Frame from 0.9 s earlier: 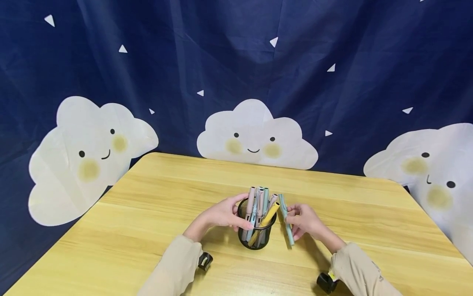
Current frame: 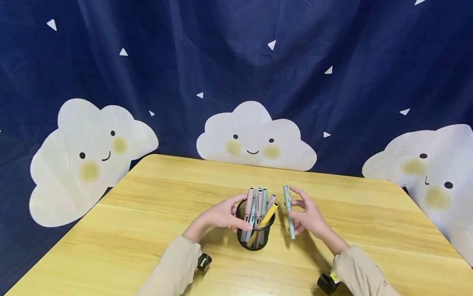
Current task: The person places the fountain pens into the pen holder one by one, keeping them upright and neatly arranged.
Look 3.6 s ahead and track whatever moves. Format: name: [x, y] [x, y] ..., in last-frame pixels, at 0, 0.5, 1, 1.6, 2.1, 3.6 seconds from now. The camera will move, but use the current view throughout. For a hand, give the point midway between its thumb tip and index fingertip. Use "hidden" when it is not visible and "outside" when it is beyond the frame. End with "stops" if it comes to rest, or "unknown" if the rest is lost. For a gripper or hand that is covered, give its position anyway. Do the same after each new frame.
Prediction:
mint green fountain pen: [290, 213] [295, 199] [300, 191] [295, 186] [299, 178] [259, 213]
right hand: [288, 202] [293, 190] [299, 182] [307, 178] [314, 174] [267, 198]

